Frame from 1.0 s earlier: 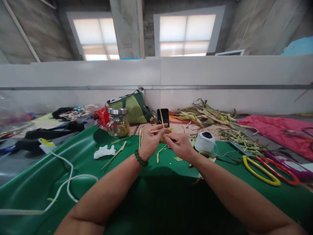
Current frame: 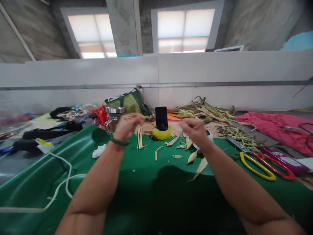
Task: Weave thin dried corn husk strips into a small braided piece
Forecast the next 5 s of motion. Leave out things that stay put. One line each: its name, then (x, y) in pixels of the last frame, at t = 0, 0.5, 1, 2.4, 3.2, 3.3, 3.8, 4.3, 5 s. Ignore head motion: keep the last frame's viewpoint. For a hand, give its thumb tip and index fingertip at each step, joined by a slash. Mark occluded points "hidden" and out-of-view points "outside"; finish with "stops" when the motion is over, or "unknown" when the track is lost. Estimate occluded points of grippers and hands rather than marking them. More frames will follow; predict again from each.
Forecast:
crossed thin corn husk strips: (145, 119) (157, 132) (163, 122) (162, 129) (165, 132) (166, 133) (169, 127) (168, 128) (167, 133)
left hand: (150, 121)/(149, 124) (163, 134)/(161, 138) (158, 115)/(163, 118) (166, 129)/(165, 131) (169, 133)/(170, 135) (172, 136)/(171, 139) (159, 120)/(171, 126) (170, 129)/(173, 129) (171, 138)/(169, 144)
right hand: (177, 123)/(185, 134) (160, 139)/(164, 138) (166, 129)/(168, 135) (167, 136)/(173, 142) (169, 133)/(176, 140) (167, 132)/(177, 142) (172, 124)/(171, 133) (169, 126)/(167, 136) (165, 137)/(164, 128)

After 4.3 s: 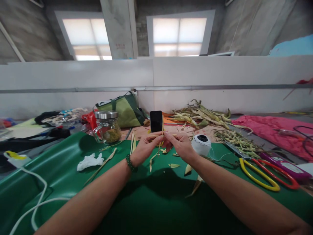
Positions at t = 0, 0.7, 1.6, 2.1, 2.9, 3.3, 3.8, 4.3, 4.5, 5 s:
left hand: (165, 135)/(168, 134) (166, 145)/(164, 151) (164, 138)/(167, 134) (168, 144)/(171, 140) (167, 142)/(170, 140) (168, 141)/(166, 139) (163, 138)/(158, 136) (165, 140)/(163, 139) (166, 138)/(164, 138) (166, 138)/(164, 139)
right hand: (164, 132)/(161, 142) (159, 144)/(159, 134) (164, 138)/(165, 141) (163, 138)/(165, 141) (163, 136)/(166, 141) (164, 134)/(166, 139) (163, 150)/(161, 143) (161, 139)/(162, 141) (162, 138)/(164, 139) (166, 137)/(161, 139)

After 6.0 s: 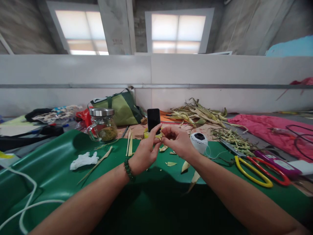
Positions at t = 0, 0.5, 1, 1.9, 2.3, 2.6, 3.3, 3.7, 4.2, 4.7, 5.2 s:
left hand: (160, 142)/(162, 125) (158, 141)/(159, 120) (158, 141)/(159, 119) (162, 136)/(160, 135) (163, 137)/(161, 140) (163, 135)/(162, 137) (165, 138)/(162, 138) (166, 136)/(161, 138) (167, 138)/(166, 138) (164, 135)/(164, 133) (164, 135)/(164, 135)
right hand: (161, 138)/(161, 135) (160, 137)/(161, 135) (161, 137)/(158, 137) (161, 136)/(160, 135) (161, 138)/(163, 137) (161, 139)/(164, 138) (161, 139)/(165, 138) (161, 140)/(164, 138) (163, 133)/(164, 131) (163, 133)/(165, 139) (167, 128)/(170, 134)

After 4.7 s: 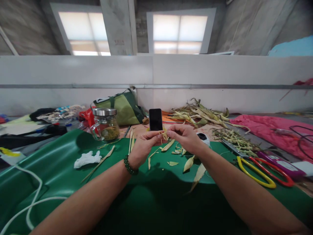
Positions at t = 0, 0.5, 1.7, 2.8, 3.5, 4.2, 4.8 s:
crossed thin corn husk strips: (164, 133) (163, 132) (163, 132) (165, 138) (163, 139) (158, 136) (162, 138)
left hand: (167, 135)/(167, 133) (166, 134)/(166, 134) (170, 140)/(169, 133) (170, 151)/(171, 151) (171, 144)/(166, 146) (162, 134)/(158, 135) (167, 145)/(164, 148)
right hand: (166, 132)/(168, 138) (170, 128)/(172, 133) (163, 133)/(163, 136) (165, 134)/(167, 138) (169, 134)/(177, 141) (163, 147)/(176, 153) (165, 140)/(176, 148)

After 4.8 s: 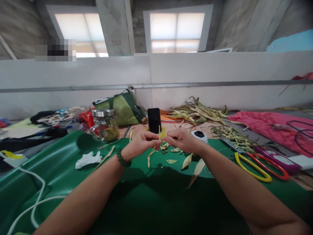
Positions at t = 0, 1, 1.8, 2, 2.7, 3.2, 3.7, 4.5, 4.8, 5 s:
crossed thin corn husk strips: (160, 137) (160, 138) (160, 136) (161, 138) (160, 132) (161, 130) (158, 136) (155, 136) (159, 139) (156, 139)
left hand: (165, 143)/(162, 146) (168, 142)/(166, 143) (163, 137)/(163, 135) (163, 140)/(163, 137) (162, 134)/(162, 132) (159, 131)/(164, 127) (163, 136)/(164, 139) (161, 133)/(163, 142) (166, 147)/(166, 147) (163, 141)/(163, 144)
right hand: (163, 138)/(173, 146) (164, 130)/(170, 138) (158, 142)/(157, 145) (161, 143)/(163, 150) (162, 139)/(161, 140) (163, 129)/(165, 132) (163, 130)/(168, 136) (162, 128)/(167, 140) (159, 136)/(170, 146) (162, 129)/(169, 142)

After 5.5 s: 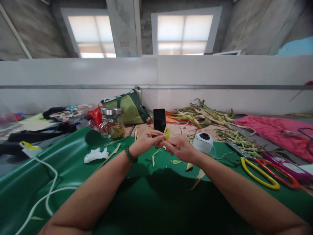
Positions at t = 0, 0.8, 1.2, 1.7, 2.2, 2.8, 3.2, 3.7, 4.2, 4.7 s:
crossed thin corn husk strips: (163, 137) (162, 134) (165, 145) (163, 148) (168, 128) (165, 134) (165, 139) (159, 133) (161, 137) (160, 133)
left hand: (169, 138)/(166, 141) (167, 136)/(164, 139) (171, 152)/(172, 154) (166, 155)/(167, 158) (156, 123)/(168, 126) (168, 138)/(169, 138) (168, 146)/(166, 147) (161, 132)/(160, 135) (166, 135)/(162, 137) (164, 133)/(162, 133)
right hand: (162, 143)/(169, 154) (164, 137)/(170, 150) (163, 144)/(174, 153) (163, 147)/(169, 156) (169, 128)/(166, 135) (170, 135)/(170, 136) (167, 140)/(172, 146) (171, 127)/(167, 134) (163, 141)/(165, 149) (164, 144)/(163, 139)

